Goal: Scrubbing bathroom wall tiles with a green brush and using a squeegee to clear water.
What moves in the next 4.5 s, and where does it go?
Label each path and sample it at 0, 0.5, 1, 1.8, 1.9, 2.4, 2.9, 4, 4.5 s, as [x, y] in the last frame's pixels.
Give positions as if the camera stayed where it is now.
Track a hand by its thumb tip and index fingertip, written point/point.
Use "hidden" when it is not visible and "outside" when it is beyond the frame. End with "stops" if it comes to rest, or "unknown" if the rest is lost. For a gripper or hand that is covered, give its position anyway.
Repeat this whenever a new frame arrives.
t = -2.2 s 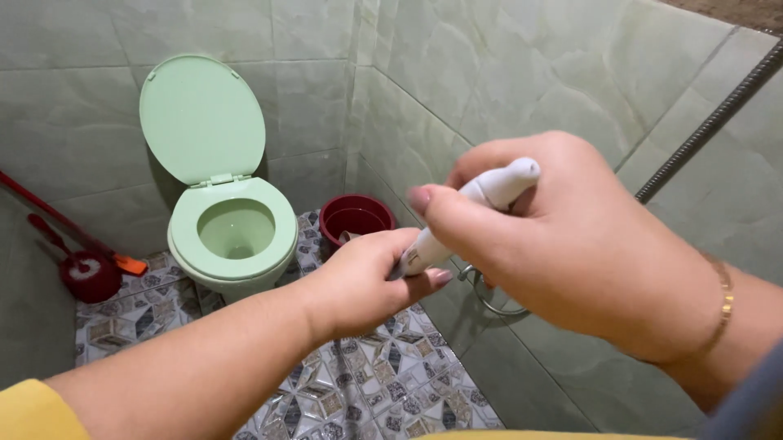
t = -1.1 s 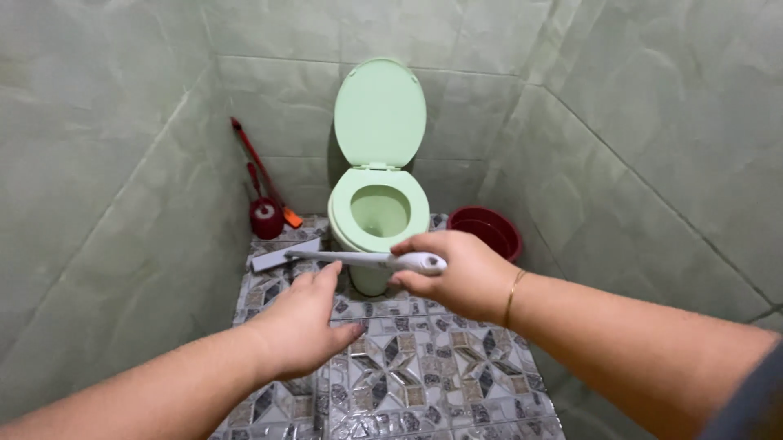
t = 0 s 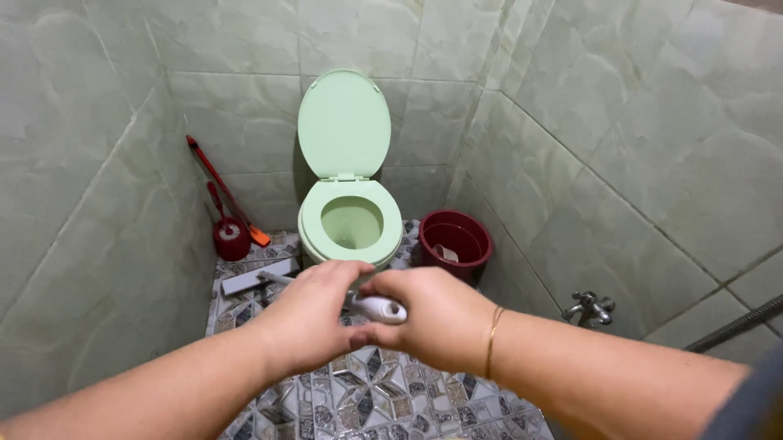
white long-handled floor squeegee: [349, 301] [433, 201] [384, 232] [606, 263] [674, 283] outside outside outside outside
left hand: [374, 338]/[370, 269] [454, 240]/[445, 214] [418, 239]/[401, 251] [617, 283]/[603, 291] [691, 301]/[664, 308] outside outside unknown
right hand: [356, 337]/[358, 301] [400, 198]/[444, 217] outside outside outside outside unknown

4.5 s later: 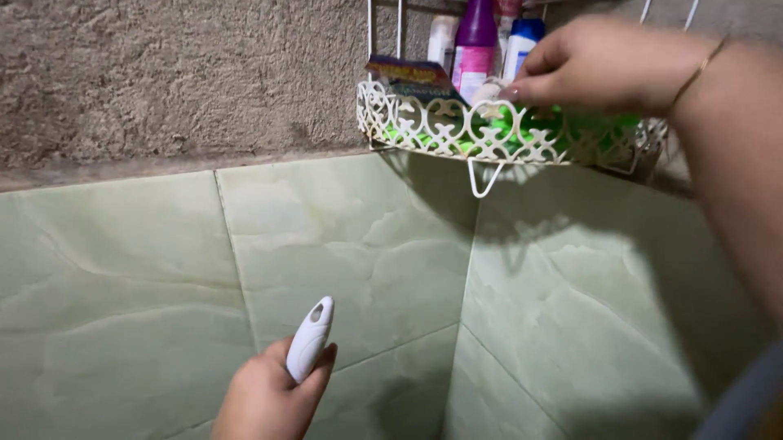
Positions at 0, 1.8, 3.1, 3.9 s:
white long-handled floor squeegee: [308, 345] [123, 368] hidden hidden
green scrub brush: [563, 125] [320, 79] [111, 302] [98, 314]
left hand: [329, 354]/[313, 371] [160, 371]/[142, 409] unknown
right hand: [503, 98]/[533, 108] [291, 60]/[321, 74] [70, 332]/[88, 317] [29, 387]/[54, 370]

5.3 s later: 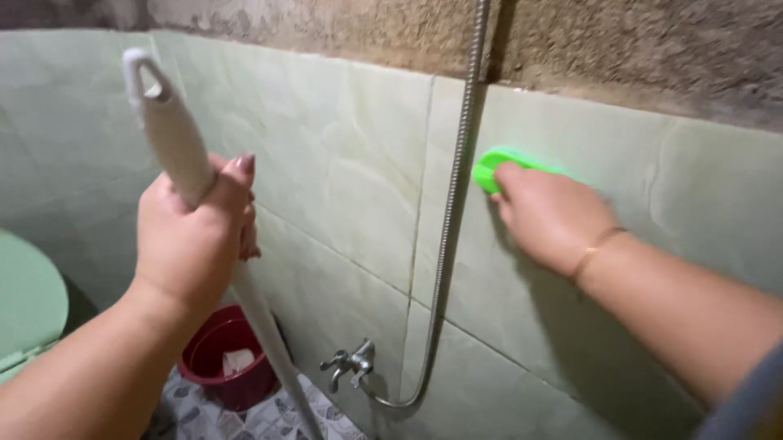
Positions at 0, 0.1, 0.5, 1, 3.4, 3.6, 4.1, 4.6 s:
white long-handled floor squeegee: [242, 284] [233, 276] [244, 276] [241, 274] [275, 264] [271, 267] [272, 276] [254, 279]
green scrub brush: [514, 171] [546, 154] [531, 137] [527, 250] outside [661, 231] [564, 359] [509, 167]
left hand: [249, 161]/[237, 206] [231, 161]/[228, 186] [244, 148]/[231, 185] [241, 150]/[232, 186] [264, 132]/[264, 164] [262, 125]/[255, 166] [275, 155]/[268, 182] [254, 158]/[245, 190]
right hand: [497, 199]/[515, 201] [532, 184]/[549, 188] [516, 166]/[536, 169] [504, 290]/[501, 286] [771, 254]/outside [612, 261]/[642, 271] [532, 387]/[538, 384] [477, 197]/[496, 207]

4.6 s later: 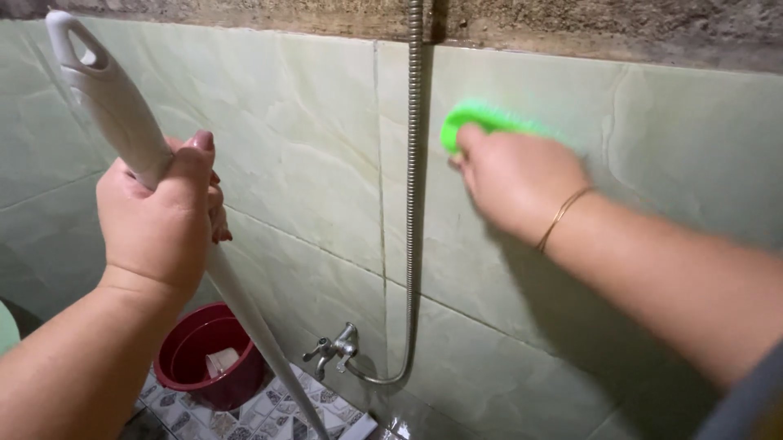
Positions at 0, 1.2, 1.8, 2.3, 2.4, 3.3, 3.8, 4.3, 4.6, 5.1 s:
white long-handled floor squeegee: [223, 275] [172, 294] [115, 293] [107, 300] [106, 299] [96, 301] [107, 292] [137, 321] [162, 333] [148, 286]
green scrub brush: [489, 127] [407, 53] [400, 197] [354, 14] [357, 21] [399, 217] [411, 262] [417, 220] [413, 122] [447, 85]
left hand: [205, 140]/[199, 178] [146, 153]/[145, 191] [74, 153]/[75, 201] [70, 158]/[67, 209] [67, 159]/[65, 208] [39, 159]/[40, 212] [55, 160]/[60, 212] [53, 151]/[57, 199] [101, 152]/[93, 203] [118, 132]/[99, 174]
right hand: [458, 162]/[479, 172] [361, 99]/[386, 99] [392, 230]/[383, 232] [341, 61]/[360, 62] [346, 72]/[358, 77] [386, 253]/[375, 248] [399, 293]/[389, 291] [381, 253]/[406, 257] [412, 145]/[451, 152] [427, 134]/[446, 144]

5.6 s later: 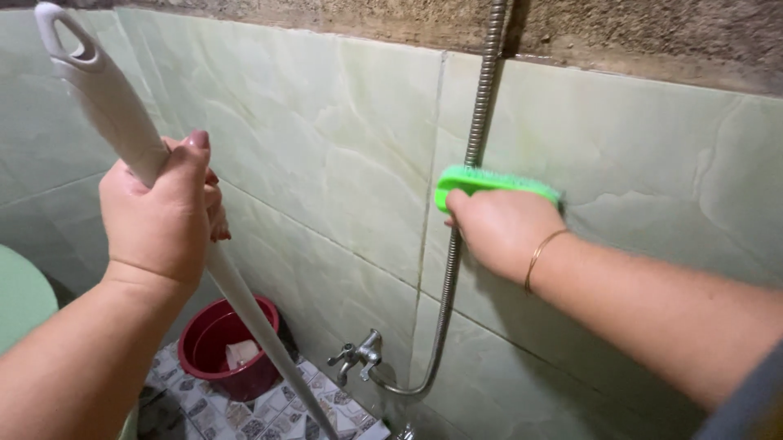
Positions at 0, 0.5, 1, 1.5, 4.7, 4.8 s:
white long-handled floor squeegee: [223, 269] [220, 267] [255, 271] [277, 271] outside outside
green scrub brush: [495, 187] [603, 166] outside outside [170, 184] [164, 184]
left hand: [198, 134]/[187, 175] [200, 121]/[188, 150] [233, 118]/[225, 167] [264, 124]/[252, 170] outside outside
right hand: [453, 224]/[471, 224] [556, 201]/[588, 210] outside [766, 237]/outside [188, 214]/[196, 210] [189, 206]/[188, 209]

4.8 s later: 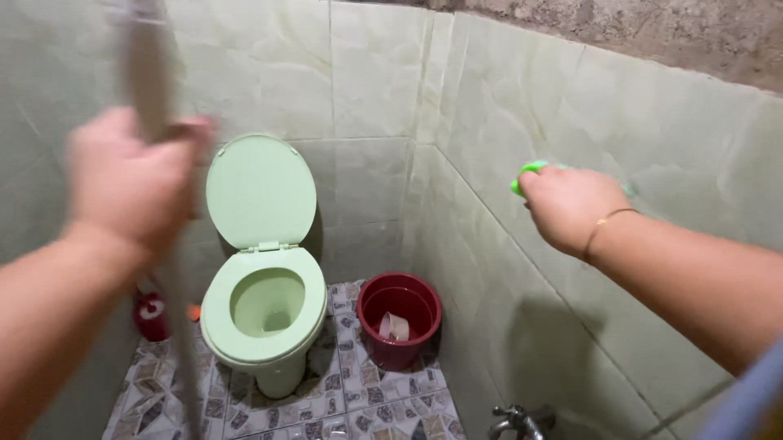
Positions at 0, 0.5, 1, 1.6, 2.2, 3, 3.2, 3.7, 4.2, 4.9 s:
white long-handled floor squeegee: [169, 275] [311, 218] [305, 187] [309, 187] [309, 187] [311, 185] [313, 185] stops
green scrub brush: [538, 175] [643, 179] [605, 213] [591, 158] [608, 207] [609, 238] [627, 135] [615, 256] [603, 222] [620, 263]
left hand: [204, 114]/[187, 135] [333, 103]/[331, 128] [322, 93]/[315, 117] [332, 95]/[323, 116] [329, 95]/[320, 119] [329, 99]/[320, 121] [330, 99]/[322, 123] [329, 96]/[320, 120] [334, 99]/[323, 120] [335, 98]/[325, 118]
right hand: [553, 201]/[539, 202] [576, 188]/[576, 195] [587, 231]/[581, 235] [561, 186]/[558, 185] [552, 219]/[554, 228] [560, 253]/[558, 260] [566, 152]/[567, 158] [572, 267]/[567, 274] [576, 245]/[572, 254] [590, 280]/[586, 284]

